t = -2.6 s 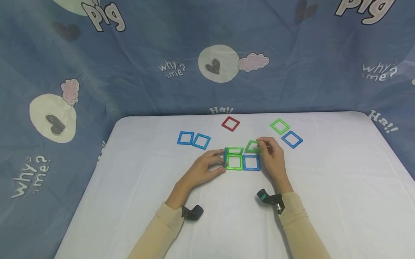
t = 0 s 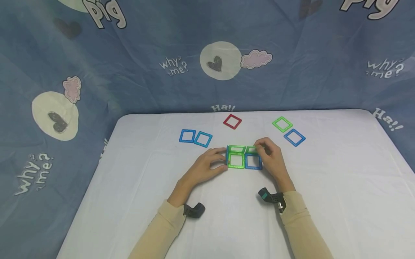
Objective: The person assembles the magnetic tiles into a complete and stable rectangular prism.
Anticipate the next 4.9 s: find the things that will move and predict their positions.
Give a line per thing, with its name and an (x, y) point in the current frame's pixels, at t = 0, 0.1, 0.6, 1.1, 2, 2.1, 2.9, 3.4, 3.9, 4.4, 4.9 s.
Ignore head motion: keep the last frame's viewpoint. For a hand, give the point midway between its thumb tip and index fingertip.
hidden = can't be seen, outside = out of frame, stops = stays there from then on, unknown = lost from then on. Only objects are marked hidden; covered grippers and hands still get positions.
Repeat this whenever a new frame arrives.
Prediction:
right hand: (249, 146) (249, 146) (242, 147) (241, 147) (241, 147) (241, 147) (244, 143) (269, 134) (296, 139) (287, 142) (286, 143)

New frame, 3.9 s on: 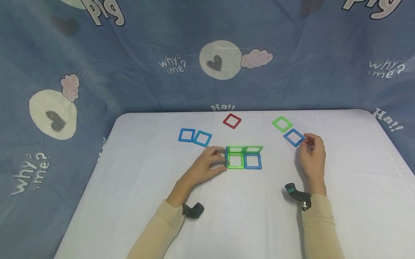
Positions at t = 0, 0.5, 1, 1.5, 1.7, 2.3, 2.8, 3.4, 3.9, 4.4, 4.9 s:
blue and orange square magnetic tile: (294, 137) (295, 137) (294, 138) (294, 141) (294, 141) (295, 139) (294, 141) (284, 144) (278, 149) (273, 151) (268, 152)
right hand: (296, 139) (287, 142) (286, 144) (284, 144) (283, 144) (291, 138) (292, 136) (283, 139) (276, 143) (270, 144) (265, 145)

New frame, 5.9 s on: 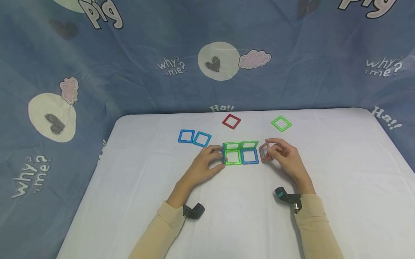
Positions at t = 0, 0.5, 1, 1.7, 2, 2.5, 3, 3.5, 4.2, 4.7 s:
right hand: (261, 145) (260, 145) (259, 144) (255, 145) (254, 145) (255, 144) (254, 145) (255, 145) (268, 140) (273, 140)

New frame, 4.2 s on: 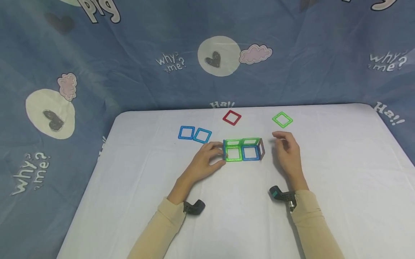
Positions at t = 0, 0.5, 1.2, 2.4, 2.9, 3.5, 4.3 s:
green square magnetic tile: (282, 119) (282, 119) (281, 120) (280, 127) (287, 125) (287, 124) (271, 127)
right hand: (269, 137) (274, 137) (277, 128) (274, 132) (288, 126) (290, 123) (276, 124)

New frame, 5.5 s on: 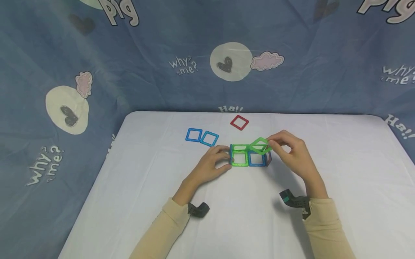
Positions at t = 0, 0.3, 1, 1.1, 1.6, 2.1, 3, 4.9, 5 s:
green square magnetic tile: (260, 146) (255, 150) (246, 155) (245, 156) (243, 159) (242, 162) stops
right hand: (262, 143) (255, 146) (246, 152) (245, 153) (242, 156) (239, 159) (236, 161) stops

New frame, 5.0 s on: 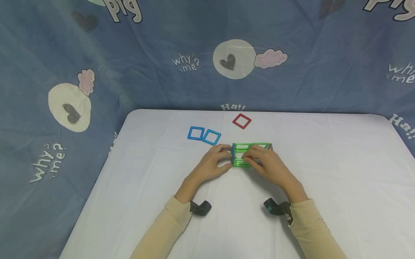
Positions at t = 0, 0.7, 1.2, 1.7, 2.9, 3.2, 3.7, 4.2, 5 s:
red and green square magnetic tile: (242, 121) (242, 121) (242, 121) (242, 121) (242, 121) (242, 121) (242, 121) (251, 129) (273, 129)
right hand: (237, 160) (236, 160) (236, 160) (246, 150) (258, 135) (250, 132) (245, 129) (249, 135) (274, 125)

